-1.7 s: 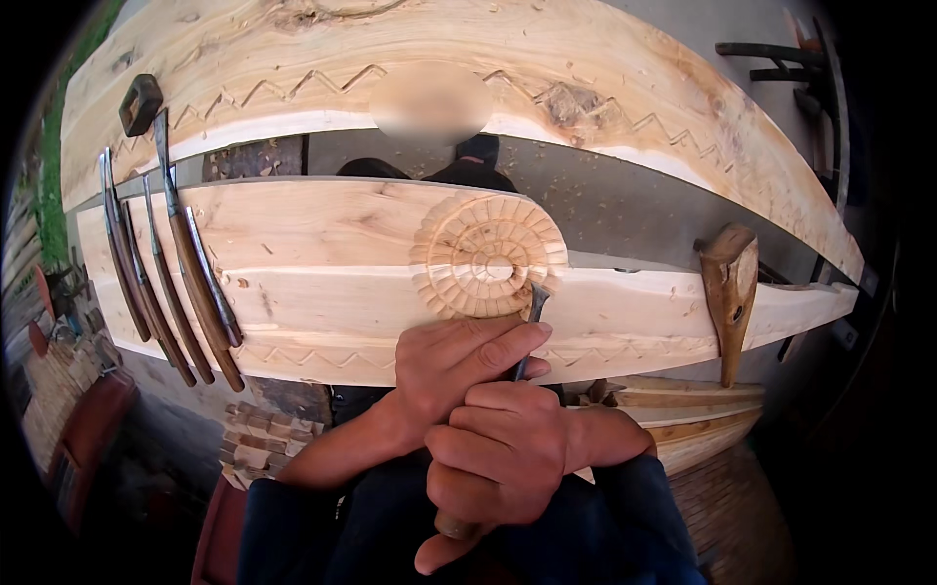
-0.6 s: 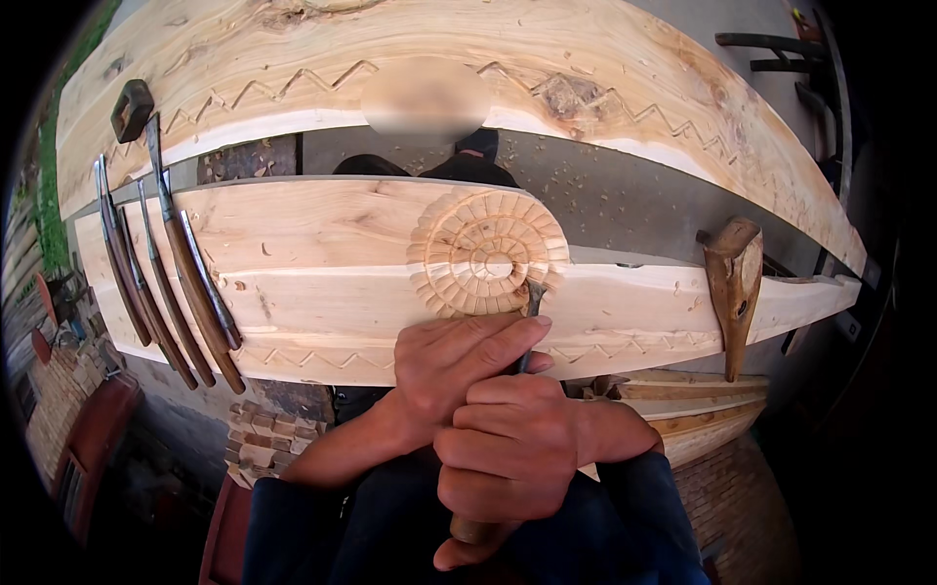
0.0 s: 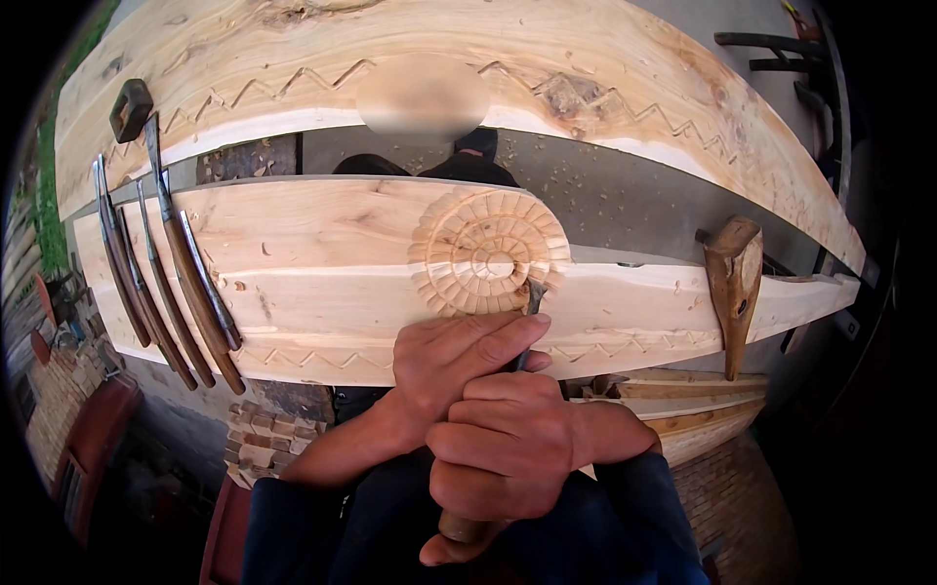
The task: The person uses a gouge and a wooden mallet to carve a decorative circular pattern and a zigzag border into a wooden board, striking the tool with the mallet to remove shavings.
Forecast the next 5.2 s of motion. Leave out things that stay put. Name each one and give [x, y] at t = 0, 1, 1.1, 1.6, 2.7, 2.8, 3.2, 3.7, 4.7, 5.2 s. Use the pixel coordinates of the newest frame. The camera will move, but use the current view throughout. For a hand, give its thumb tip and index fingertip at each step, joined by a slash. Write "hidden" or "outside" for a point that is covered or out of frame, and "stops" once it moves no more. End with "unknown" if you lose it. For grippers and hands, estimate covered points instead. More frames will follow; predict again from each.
wood-handled carving gouge: [518, 367] [517, 360] [521, 360] [527, 367] [535, 397] [523, 411] [499, 386] [500, 375] [501, 362] [483, 390]
left hand: [543, 359]/[548, 316] [537, 356]/[543, 311] [538, 356]/[543, 311] [541, 360]/[551, 317] [554, 385]/[578, 347] [548, 395]/[569, 358] [533, 378]/[529, 333] [531, 365]/[523, 323] [522, 365]/[517, 317] [516, 381]/[506, 337]
right hand: [427, 542]/[474, 470] [408, 546]/[472, 467] [427, 550]/[483, 472] [441, 542]/[480, 472] [415, 535]/[460, 479] [410, 543]/[460, 486] [389, 544]/[442, 477] [390, 546]/[440, 468] [390, 533]/[442, 465] [355, 539]/[408, 474]

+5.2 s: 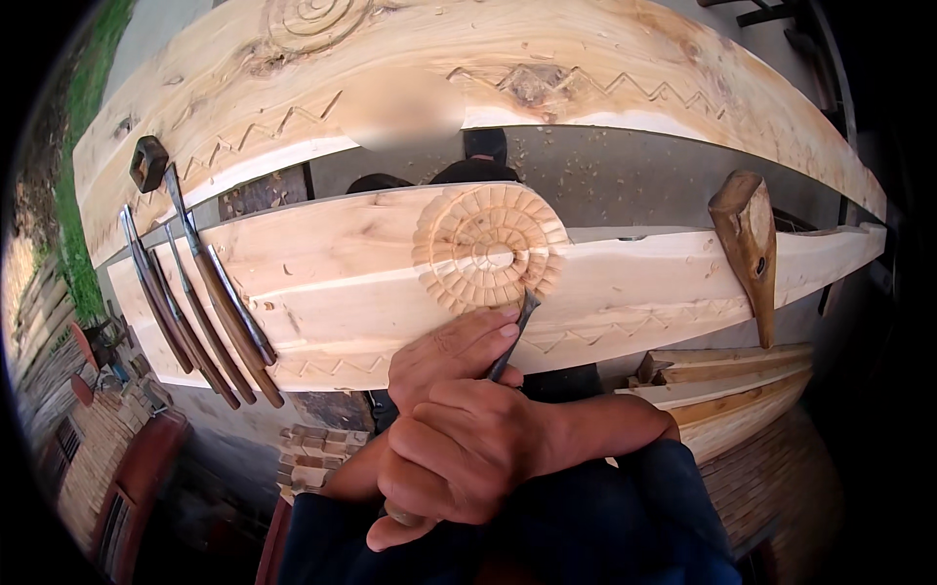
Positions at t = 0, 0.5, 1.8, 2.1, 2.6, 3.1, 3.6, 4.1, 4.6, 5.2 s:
wood-handled carving gouge: [493, 376] [497, 365] [501, 354] [535, 388] [624, 264] [614, 265] [613, 265] [603, 262] [587, 347] [520, 381]
left hand: [529, 367]/[514, 324] [518, 360]/[513, 317] [520, 362]/[507, 330] [550, 370]/[541, 323] [609, 336]/[574, 264] [606, 333]/[565, 265] [603, 330]/[565, 266] [601, 324]/[562, 263] [584, 375]/[568, 346] [553, 357]/[534, 326]
right hand: [374, 525]/[426, 462] [378, 528]/[425, 456] [401, 525]/[446, 456] outside/[504, 488] [829, 217]/[724, 221] [834, 227]/[726, 245] [832, 223]/[724, 243] [822, 193]/[699, 219] [819, 471]/[701, 391] [412, 548]/[476, 477]

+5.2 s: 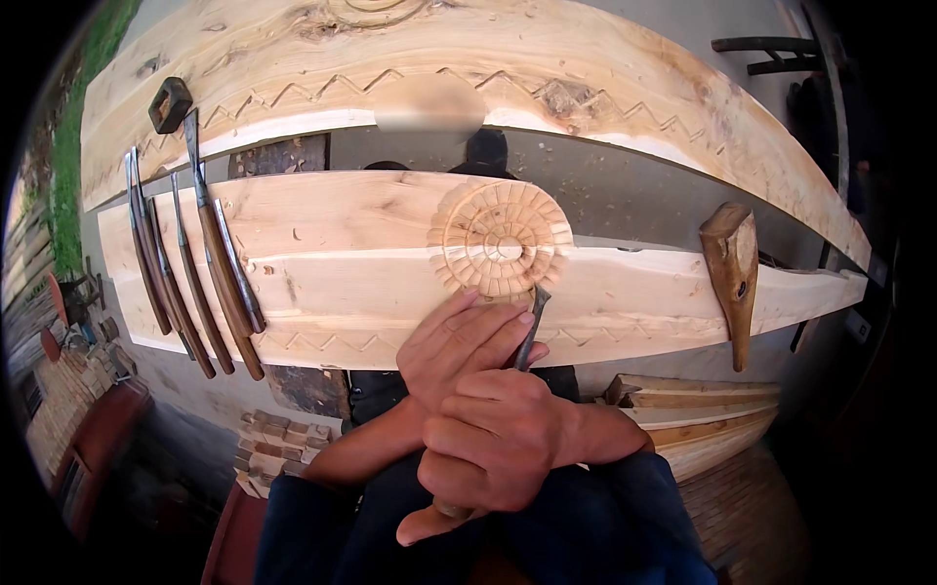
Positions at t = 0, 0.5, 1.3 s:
left hand: [546, 352]/[532, 319] [534, 351]/[517, 318] [547, 349]/[551, 306]
right hand: [400, 531]/[469, 460] [414, 549]/[473, 473] [441, 505]/[491, 451]

